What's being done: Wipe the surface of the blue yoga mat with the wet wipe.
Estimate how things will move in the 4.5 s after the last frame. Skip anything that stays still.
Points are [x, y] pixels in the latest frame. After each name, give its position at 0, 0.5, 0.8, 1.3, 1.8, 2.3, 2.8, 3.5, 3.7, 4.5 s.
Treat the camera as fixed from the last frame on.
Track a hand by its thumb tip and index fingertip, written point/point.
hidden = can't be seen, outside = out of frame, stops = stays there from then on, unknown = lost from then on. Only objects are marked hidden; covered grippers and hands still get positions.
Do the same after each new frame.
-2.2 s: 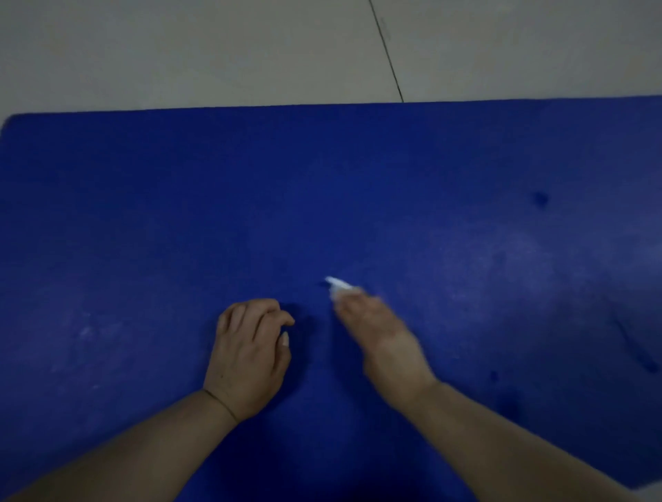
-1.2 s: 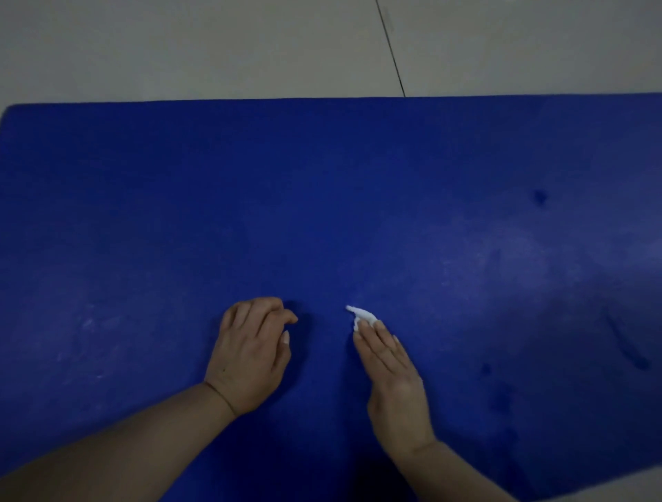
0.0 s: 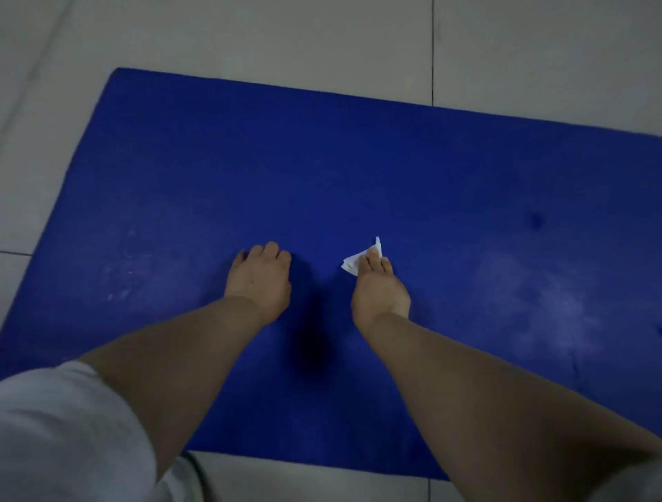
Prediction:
white wet wipe: [363, 258] [389, 257] [419, 274] [399, 289] [413, 316] [396, 340] [367, 345] [356, 342] [264, 402] [433, 395]
left hand: [279, 271]/[281, 259] [284, 268]/[290, 245] [280, 291]/[288, 270] [249, 317]/[260, 298] [254, 318]/[258, 302] [255, 321]/[262, 306] [253, 324]/[262, 308] [249, 346]/[259, 330] [248, 345]/[258, 329] [250, 353]/[260, 337]
right hand: [366, 291]/[369, 247] [401, 277]/[396, 245] [422, 294]/[421, 266] [401, 315]/[401, 279] [421, 361]/[414, 315] [397, 375]/[393, 338] [369, 375]/[363, 333] [351, 378]/[353, 339] [270, 422]/[258, 396] [401, 424]/[417, 381]

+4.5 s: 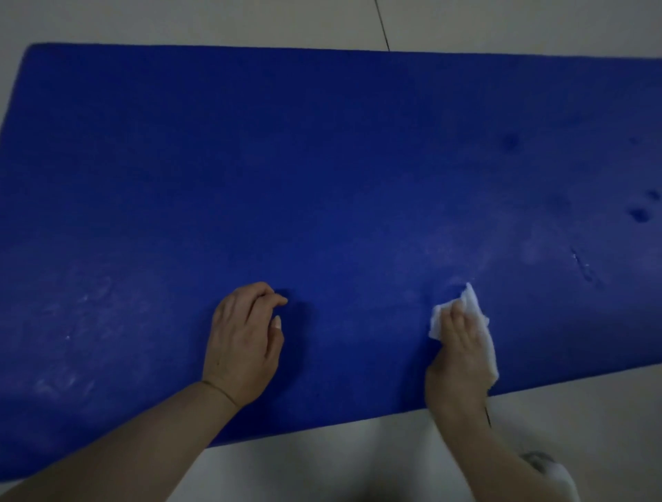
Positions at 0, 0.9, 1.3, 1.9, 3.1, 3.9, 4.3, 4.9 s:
white wet wipe: [463, 319] [398, 334] [314, 369] [369, 387] [380, 170] [408, 66] [411, 57] [462, 38]
left hand: [273, 315]/[278, 300] [273, 311]/[277, 296] [254, 320]/[259, 303] [265, 325]/[271, 307] [325, 270]/[327, 253] [339, 136]/[330, 130] [338, 131]/[329, 123] [337, 127]/[326, 121]
right hand: [439, 358]/[444, 310] [404, 369]/[392, 330] [316, 413]/[287, 393] [395, 421]/[352, 421] [382, 199]/[369, 173] [400, 66]/[396, 58] [422, 73]/[421, 51] [448, 54]/[444, 43]

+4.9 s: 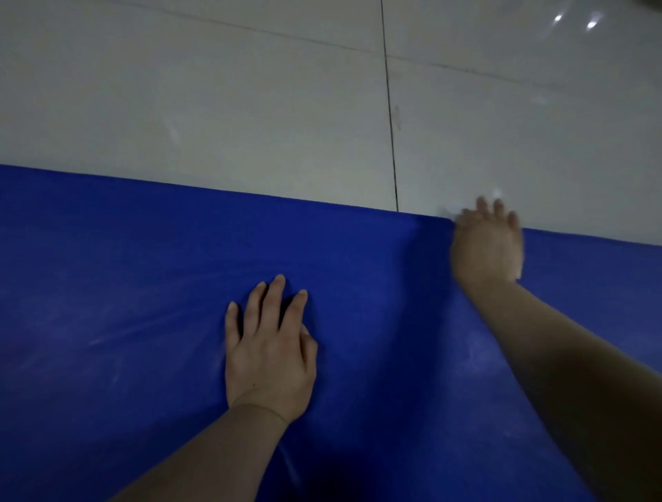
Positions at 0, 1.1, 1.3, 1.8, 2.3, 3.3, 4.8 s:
white wet wipe: [492, 219] [460, 208] [348, 234] [397, 242] [533, 204] [380, 256] [466, 313]
left hand: [299, 327]/[292, 299] [301, 329]/[296, 299] [300, 327]/[295, 297] [300, 326]/[292, 295] [299, 319]/[292, 287] [301, 322]/[294, 287] [298, 318]/[296, 282]
right hand: [471, 235]/[468, 215] [481, 214]/[462, 232] [329, 261]/[332, 230] [402, 261]/[407, 218] [556, 211]/[525, 216] [383, 287]/[381, 248] [460, 336]/[464, 300]

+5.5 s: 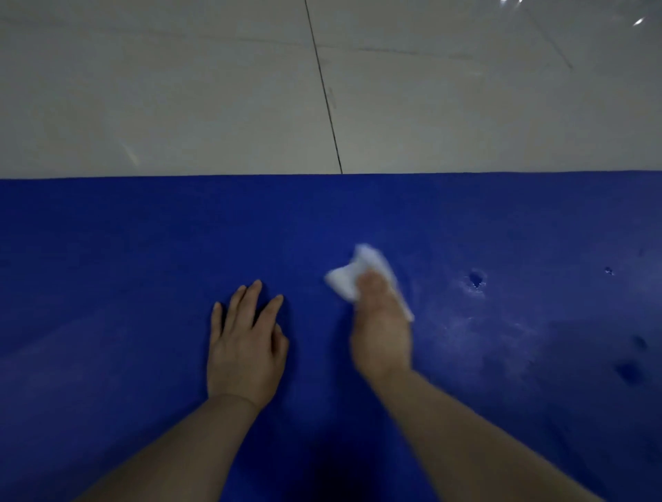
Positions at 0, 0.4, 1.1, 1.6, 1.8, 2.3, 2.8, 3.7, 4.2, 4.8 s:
white wet wipe: [364, 275] [339, 308] [390, 304] [329, 357] [434, 321] [444, 333] [412, 369] [363, 432] [324, 500] [424, 419]
left hand: [272, 323]/[273, 299] [271, 324]/[271, 299] [269, 327]/[271, 299] [268, 323]/[270, 298] [270, 324]/[271, 298] [271, 322]/[273, 294] [269, 382]/[275, 352] [252, 451]/[265, 411] [274, 445]/[283, 403] [274, 448]/[289, 406]
right hand: [355, 298]/[350, 271] [346, 334]/[333, 303] [376, 343]/[377, 302] [324, 407]/[313, 361] [419, 345]/[416, 311] [436, 357]/[441, 323] [401, 402]/[400, 363] [350, 499]/[341, 441] outside/[312, 492] [427, 468]/[423, 424]

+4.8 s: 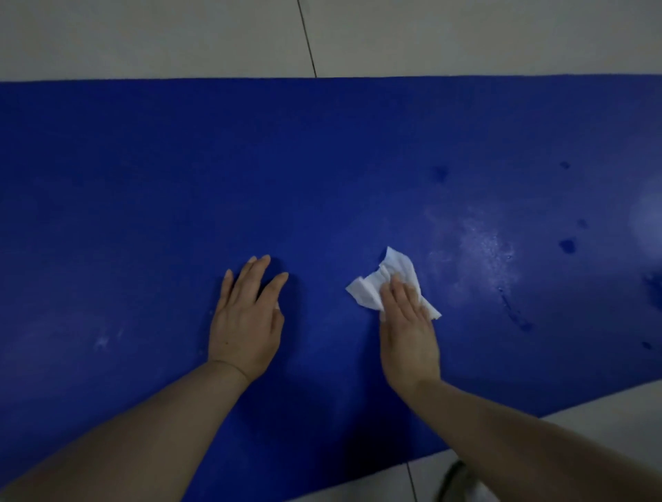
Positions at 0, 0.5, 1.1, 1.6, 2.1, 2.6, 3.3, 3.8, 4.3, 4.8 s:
white wet wipe: [391, 284] [378, 304] [352, 398] [369, 398] [378, 387] [392, 365] [425, 396] [406, 298] [372, 87] [419, 84]
left hand: [264, 306]/[275, 274] [270, 323]/[284, 288] [266, 328]/[277, 295] [270, 331]/[282, 296] [275, 334]/[287, 305] [290, 339]/[300, 307] [317, 294]/[321, 268] [350, 162]/[344, 132] [346, 160]/[333, 146] [344, 161]/[332, 152]
right hand: [392, 319]/[390, 288] [372, 344]/[369, 306] [368, 443]/[338, 414] [387, 407]/[360, 394] [401, 411]/[369, 400] [412, 394]/[380, 377] [446, 439]/[405, 400] [407, 292]/[401, 299] [370, 115]/[359, 99] [399, 90]/[400, 74]

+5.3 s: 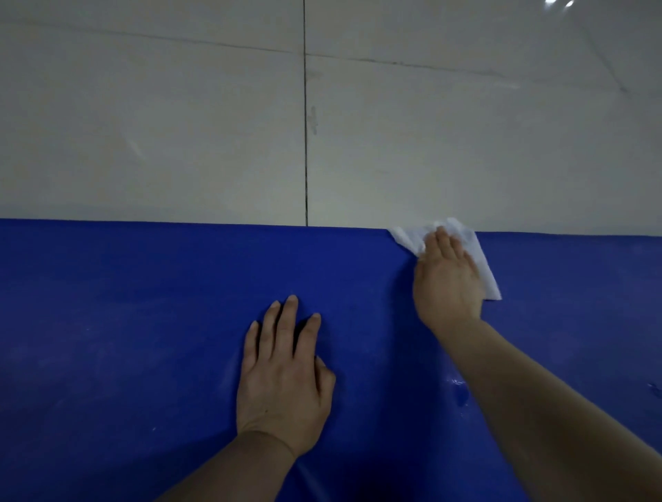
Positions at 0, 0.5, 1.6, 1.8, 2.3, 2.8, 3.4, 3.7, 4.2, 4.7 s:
white wet wipe: [448, 248] [441, 251] [378, 241] [378, 241] [378, 243] [377, 241] [376, 239] [380, 238] [402, 235] [403, 237]
left hand: [314, 358]/[308, 323] [314, 359]/[306, 323] [317, 361]/[309, 324] [316, 362]/[309, 329] [321, 358]/[316, 302] [316, 373]/[307, 326] [313, 372]/[307, 315] [312, 370]/[305, 316] [316, 360]/[305, 316] [307, 345]/[298, 311]
right hand: [429, 258]/[434, 231] [422, 263]/[425, 235] [354, 266]/[356, 235] [355, 272]/[360, 230] [351, 277]/[361, 228] [355, 272]/[362, 229] [353, 271]/[356, 228] [373, 269]/[370, 227] [397, 260]/[395, 225] [400, 264]/[398, 221]

